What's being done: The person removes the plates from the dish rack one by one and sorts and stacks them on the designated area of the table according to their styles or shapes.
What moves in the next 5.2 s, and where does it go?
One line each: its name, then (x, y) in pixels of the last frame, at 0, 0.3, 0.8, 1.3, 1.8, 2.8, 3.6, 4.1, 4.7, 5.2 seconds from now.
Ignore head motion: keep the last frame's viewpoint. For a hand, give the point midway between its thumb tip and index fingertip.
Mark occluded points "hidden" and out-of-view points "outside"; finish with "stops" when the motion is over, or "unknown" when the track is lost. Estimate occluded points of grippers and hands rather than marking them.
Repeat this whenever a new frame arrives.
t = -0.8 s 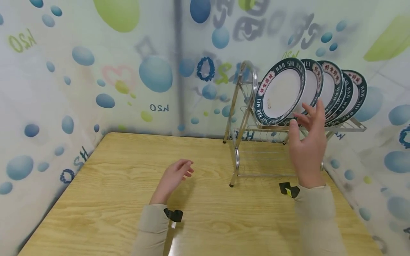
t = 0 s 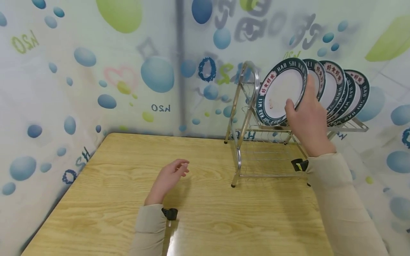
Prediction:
green-rimmed white plate with a stain: (282, 92) (282, 92) (278, 91) (285, 88) (308, 74) (285, 108) (259, 131) (244, 135) (230, 141) (222, 144)
left hand: (185, 163) (184, 160) (184, 160) (184, 162) (185, 158) (192, 153) (191, 152) (191, 151) (186, 148) (196, 157)
right hand: (298, 87) (297, 88) (289, 92) (300, 91) (316, 90) (303, 126) (280, 148) (266, 152) (252, 153) (244, 153)

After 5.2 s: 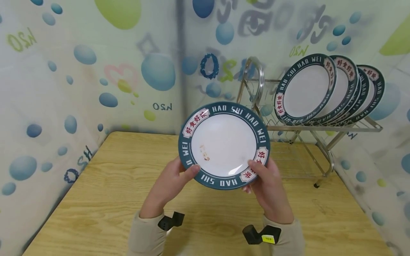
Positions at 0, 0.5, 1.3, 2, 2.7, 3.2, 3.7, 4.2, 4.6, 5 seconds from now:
green-rimmed white plate with a stain: (224, 145) (220, 145) (210, 147) (207, 150) (204, 155) (200, 155) (197, 155) (190, 157) (177, 156) (173, 155)
left hand: (197, 158) (193, 154) (182, 149) (175, 146) (171, 146) (167, 145) (166, 145) (159, 146) (146, 146) (143, 146)
right hand: (247, 155) (242, 154) (230, 160) (232, 152) (239, 148) (239, 148) (241, 147) (242, 147) (246, 146) (250, 145)

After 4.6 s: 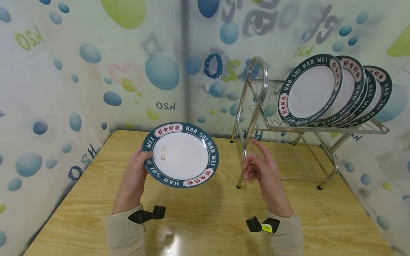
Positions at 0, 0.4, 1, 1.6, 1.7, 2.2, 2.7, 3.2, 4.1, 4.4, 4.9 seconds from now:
green-rimmed white plate with a stain: (180, 155) (177, 154) (170, 152) (165, 153) (163, 154) (160, 155) (158, 156) (157, 155) (153, 159) stops
left hand: (149, 144) (147, 145) (144, 146) (138, 149) (138, 149) (136, 153) (135, 155) (134, 157) (131, 160) (131, 161) (129, 164)
right hand: (249, 147) (253, 146) (270, 144) (287, 146) (295, 146) (318, 135) (331, 128) (329, 121) (325, 109) (321, 108) (322, 106)

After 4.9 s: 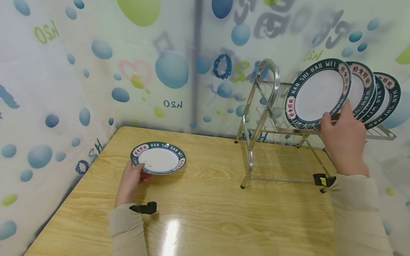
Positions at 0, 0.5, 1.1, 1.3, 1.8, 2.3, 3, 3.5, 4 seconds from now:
green-rimmed white plate: (318, 95) (315, 94) (318, 93) (319, 93) (325, 90) (337, 85) (344, 89) (332, 102) (321, 116)
left hand: (136, 160) (132, 162) (128, 166) (127, 167) (122, 165) (122, 164) (120, 164) (116, 166) (119, 167)
right hand: (331, 110) (329, 111) (334, 111) (337, 110) (342, 108) (348, 108) (357, 113) (344, 128) (332, 145)

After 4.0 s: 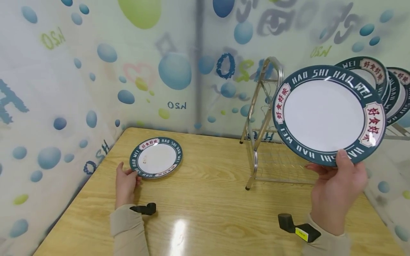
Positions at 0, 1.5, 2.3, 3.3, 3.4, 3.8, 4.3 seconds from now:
green-rimmed white plate: (327, 115) (291, 121) (276, 123) (261, 126) (257, 128) (240, 134) (237, 134)
left hand: (124, 168) (157, 147) (183, 145) (203, 148) (205, 148) (200, 143) (200, 143)
right hand: (339, 145) (306, 149) (291, 148) (277, 150) (273, 150) (260, 152) (256, 153)

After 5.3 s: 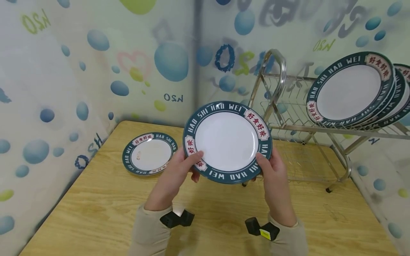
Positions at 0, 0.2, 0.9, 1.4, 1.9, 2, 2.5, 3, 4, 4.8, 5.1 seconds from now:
green-rimmed white plate: (227, 142) (228, 142) (218, 142) (210, 142) (199, 138) (195, 137) (178, 134) (163, 132) (148, 137) (145, 142) (145, 144)
left hand: (199, 148) (199, 149) (190, 144) (185, 142) (175, 142) (171, 140) (156, 139) (142, 138) (130, 144) (129, 147) (131, 149)
right hand: (256, 145) (257, 145) (259, 141) (266, 141) (278, 141) (279, 141) (288, 142) (304, 143) (371, 143) (391, 116) (385, 111)

